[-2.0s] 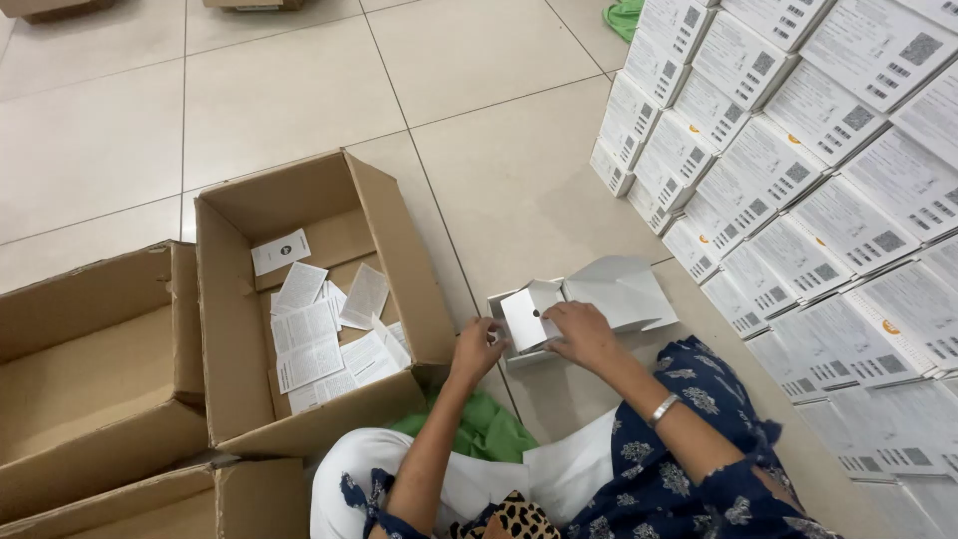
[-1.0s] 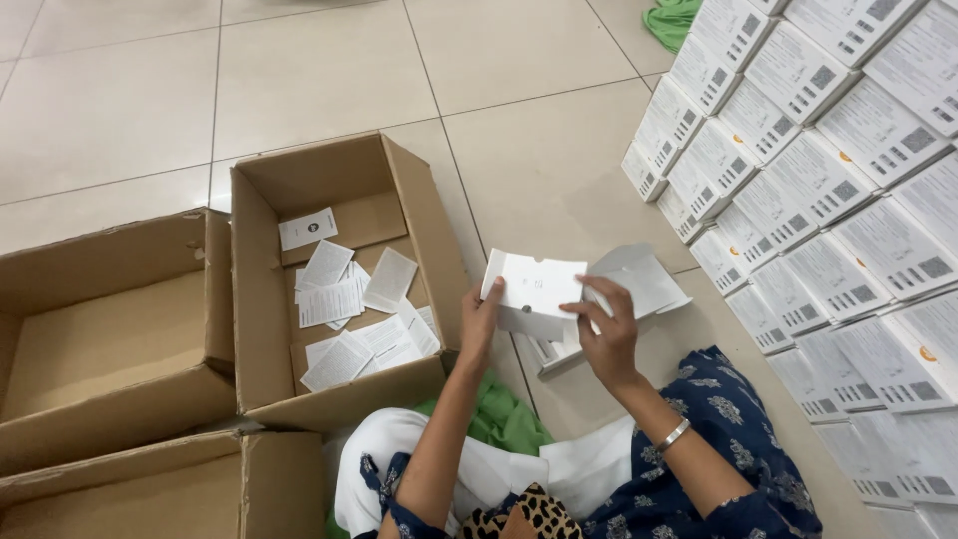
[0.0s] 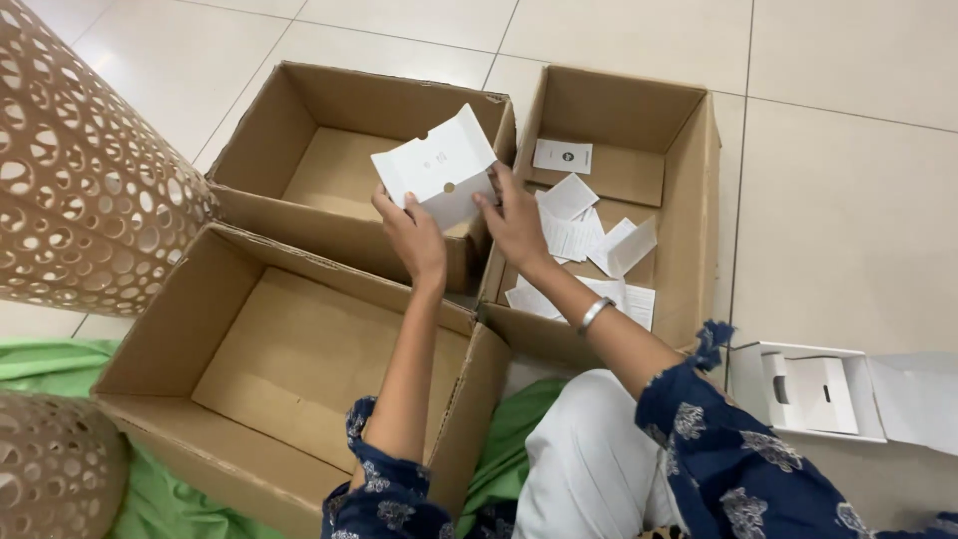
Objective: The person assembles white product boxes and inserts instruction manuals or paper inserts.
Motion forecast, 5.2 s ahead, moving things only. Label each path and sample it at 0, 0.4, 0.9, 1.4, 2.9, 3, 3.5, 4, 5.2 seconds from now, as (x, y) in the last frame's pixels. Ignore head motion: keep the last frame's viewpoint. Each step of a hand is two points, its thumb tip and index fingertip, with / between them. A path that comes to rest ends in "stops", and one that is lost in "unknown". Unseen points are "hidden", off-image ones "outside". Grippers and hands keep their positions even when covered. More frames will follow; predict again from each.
white product box: (853, 395) (853, 395) (853, 395) (830, 413) (838, 425) (838, 425) (838, 425) (838, 425) (820, 482)
white folded cardboard cover insert: (437, 168) (453, 217) (468, 247) stops
white cardboard cradle insert: (810, 394) (810, 394) (810, 394) (786, 395) (368, 399) stops
bunch of manuals with QR card: hidden hidden hidden hidden (782, 418) (782, 418) (782, 418) (782, 418) (724, 451)
left hand: (408, 194)/(386, 181) (430, 222)/(417, 203) (670, 228)/(668, 194) (739, 374)/(753, 362) (440, 298)/(389, 298) (452, 287)/(404, 286) (479, 281)/(423, 280) (767, 383)/(791, 359) (687, 425)/(728, 403)
right hand: (474, 189)/(489, 160) (463, 231)/(471, 191) (690, 271)/(706, 250) (740, 416)/(763, 400) (440, 320)/(428, 239) (458, 308)/(438, 248) (492, 313)/(471, 270) (766, 400)/(787, 382) (714, 467)/(730, 417)

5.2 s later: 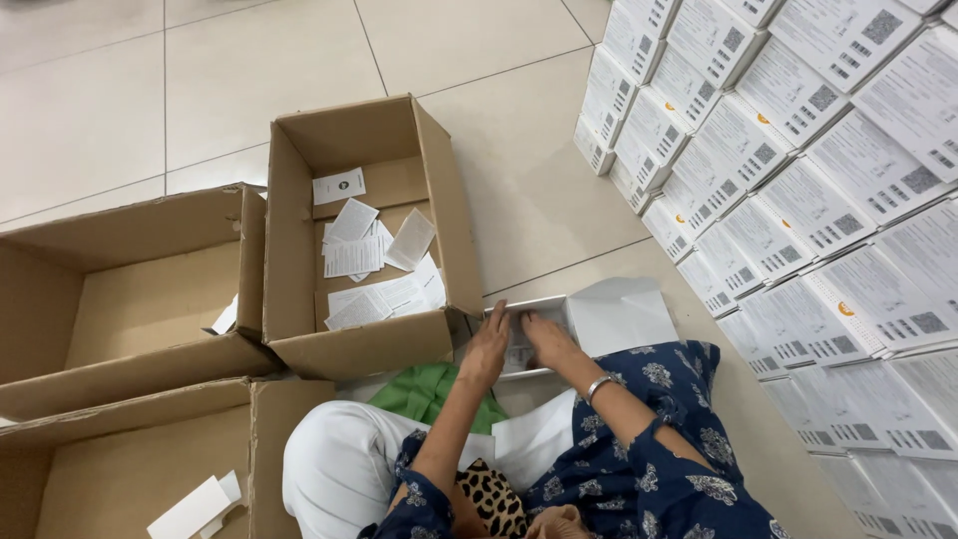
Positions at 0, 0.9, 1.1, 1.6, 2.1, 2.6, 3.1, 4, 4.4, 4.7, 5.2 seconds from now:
white product box: (576, 326) (567, 336) (567, 336) (567, 336) (571, 314) (557, 243) (548, 301) (503, 285) outside hidden hidden
bunch of manuals with QR card: (518, 347) (516, 248) (428, 231) (352, 285) stops
left hand: (490, 346)/(507, 311) (489, 265)/(459, 238) (419, 246)/(414, 239) (475, 255)/(455, 231) (522, 320)/(517, 316) (482, 209)/(514, 214) (530, 302)/(529, 304) (431, 244)/(416, 195) (433, 240)/(420, 194) (438, 247)/(421, 199) (688, 120)/(647, 79)
right hand: (531, 363)/(523, 319) (501, 269)/(511, 239) (411, 239)/(434, 214) (560, 232)/(588, 221) (626, 291)/(620, 301) (624, 209)/(595, 212) (563, 286)/(586, 283) (525, 323)/(492, 336) (501, 128)/(471, 94) (497, 266)/(490, 226) (741, 92)/(818, 29)

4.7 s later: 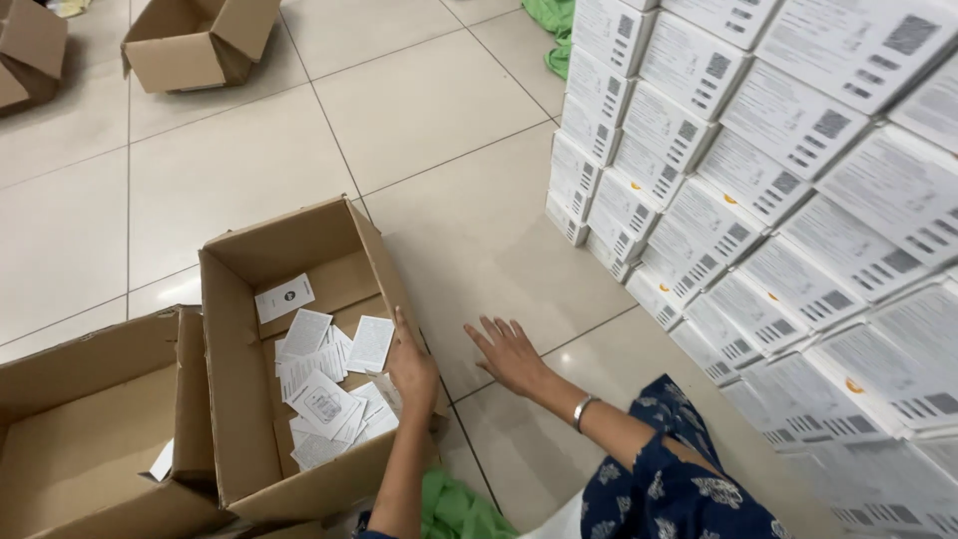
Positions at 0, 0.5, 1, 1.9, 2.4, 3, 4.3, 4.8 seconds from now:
white product box: hidden hidden outside (873, 234) (510, 384) (515, 399) (511, 433) (512, 402)
left hand: (415, 353)/(392, 307) (649, 216)/(602, 178) (944, 90)/(843, 80) (700, 194)/(669, 168) (491, 395)/(470, 376) (498, 420)/(484, 433) (506, 497)/(509, 460) (514, 475)/(499, 475)
right hand: (478, 365)/(466, 324) (697, 204)/(760, 144) outside (722, 325)/(875, 265) (550, 378)/(539, 385) (552, 387)/(559, 368) (542, 365)/(543, 360) (545, 326)/(577, 307)

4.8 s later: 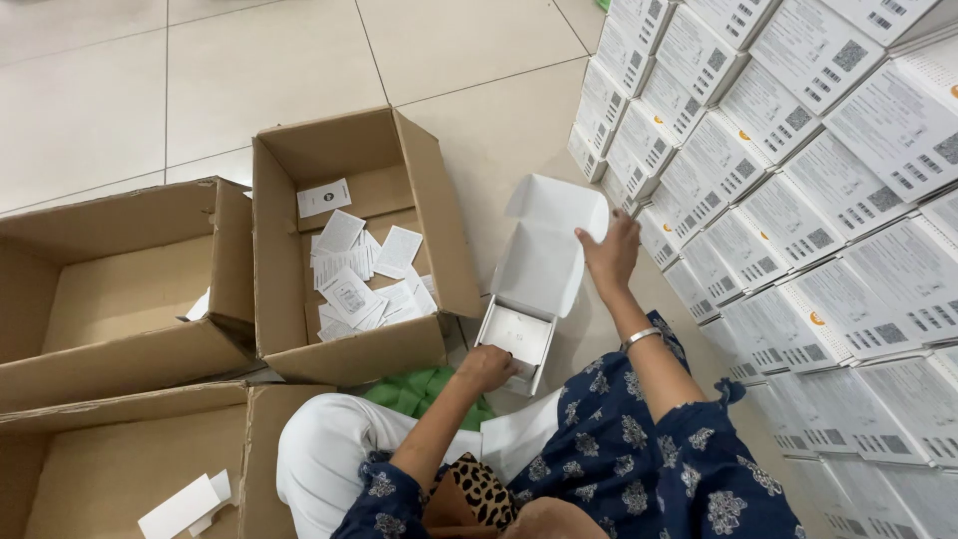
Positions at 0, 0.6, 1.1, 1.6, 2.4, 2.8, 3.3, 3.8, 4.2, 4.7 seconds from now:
white product box: (531, 296) (526, 315) stops
white folded cardboard cover insert: (516, 335) (508, 334) (406, 247) (177, 280) (155, 259) stops
white cardboard cradle insert: hidden hidden (459, 346) (459, 346) (502, 283) (159, 320) (155, 494) stops
bunch of manuals with QR card: hidden hidden hidden hidden (518, 358) (518, 358) (519, 338) (520, 325) (517, 327) (514, 286)
left hand: (521, 370)/(506, 371) (491, 335)/(481, 329) (362, 262)/(360, 248) (208, 253)/(174, 282) (500, 314)/(483, 278) (203, 345)/(149, 323) (418, 317)/(400, 295) (529, 350)/(523, 318) (524, 353)/(503, 325) (506, 315)/(489, 280)
right hand: (570, 235)/(602, 222) (527, 369)/(524, 318) (416, 272)/(406, 211) (291, 302)/(285, 253) (509, 278)/(522, 255) (221, 343)/(212, 302) (469, 295)/(472, 288) (519, 354)/(509, 321) (527, 332)/(534, 320) (511, 310)/(522, 292)

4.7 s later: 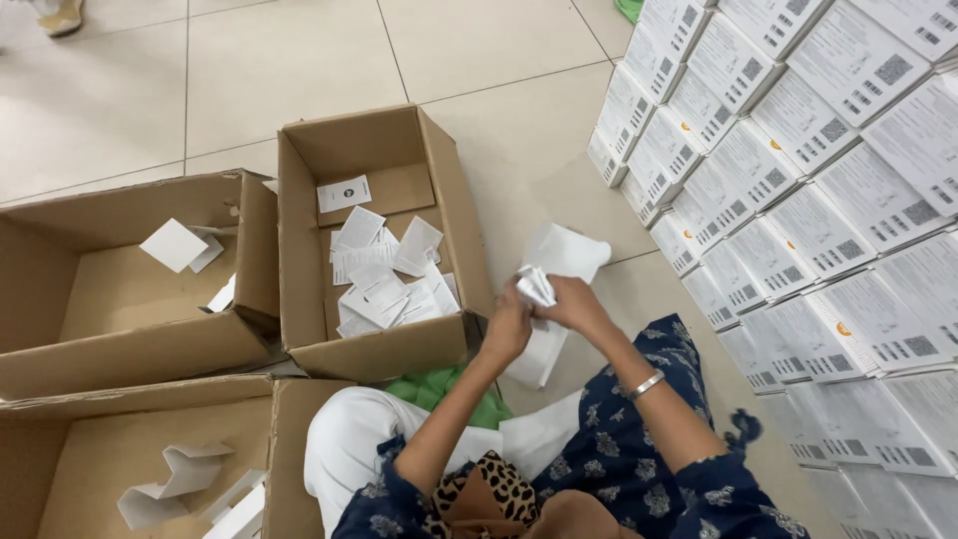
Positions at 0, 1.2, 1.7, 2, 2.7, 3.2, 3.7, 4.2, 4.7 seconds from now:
white product box: (548, 307) (544, 283) (531, 300) (549, 323) (504, 118) outside outside outside hidden
bunch of manuals with QR card: (534, 287) (379, 296) stops
white product box: hidden (926, 5) (926, 5) (926, 5) (926, 5) (926, 5) (926, 5) (918, 27) (565, 285)
left hand: (527, 315)/(512, 279) (502, 239)/(523, 255) (497, 246)/(504, 269) (518, 319)/(514, 307) (436, 260)/(440, 227) (468, 271)/(451, 224) (789, 77)/(753, 41) (817, 37)/(784, 51) (535, 288)/(535, 289)
right hand: (534, 310)/(545, 293) (579, 272)/(581, 259) (579, 277)/(573, 271) (526, 364)/(535, 298) (540, 176)/(519, 147) (501, 299)/(491, 257) outside outside (616, 288)/(603, 283)

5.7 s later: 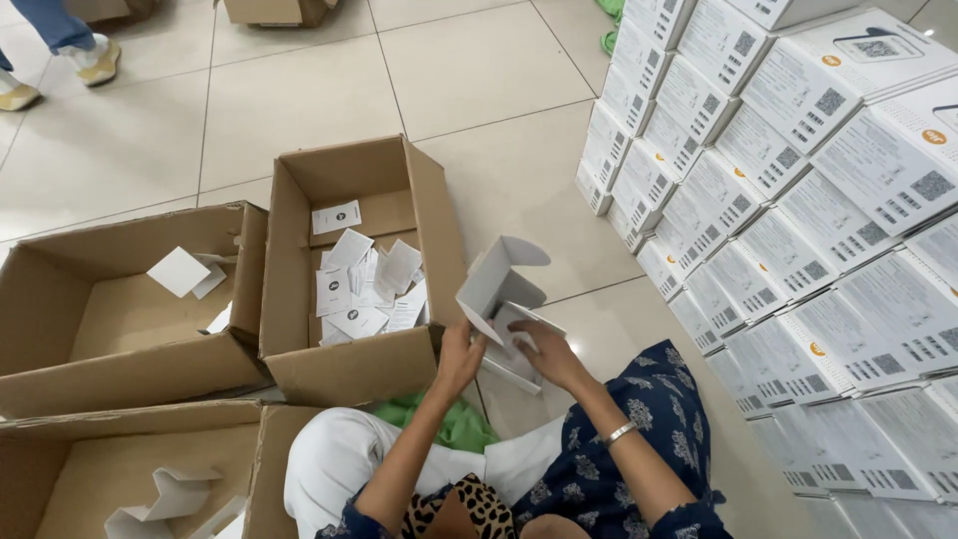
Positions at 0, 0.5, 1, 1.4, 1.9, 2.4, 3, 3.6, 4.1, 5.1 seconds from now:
white product box: (506, 314) (511, 316) (519, 334) (519, 334) (519, 334) (519, 334) (519, 334) (519, 334) (519, 334) (534, 331)
white folded cardboard cover insert: (509, 337) (509, 337) (519, 347) (392, 304) (169, 374) (173, 308) stops
white cardboard cradle insert: hidden hidden hidden (529, 352) (529, 352) (529, 352) (525, 353) (316, 266) (164, 480) (164, 480)
left hand: (489, 331)/(483, 316) (464, 244)/(445, 215) (517, 379)/(523, 308) (398, 301)/(393, 291) (172, 392)/(169, 382) (129, 304)/(111, 308) (502, 342)/(511, 334) (307, 327)/(302, 299) (254, 368)/(217, 350) (485, 389)/(483, 361)
right hand: (518, 329)/(514, 323) (539, 372)/(510, 332) (537, 379)/(525, 318) (422, 327)/(426, 274) (190, 403)/(184, 385) (204, 331)/(206, 277) (520, 379)/(519, 348) (374, 318)/(371, 279) (353, 362)/(359, 336) (508, 359)/(511, 352)

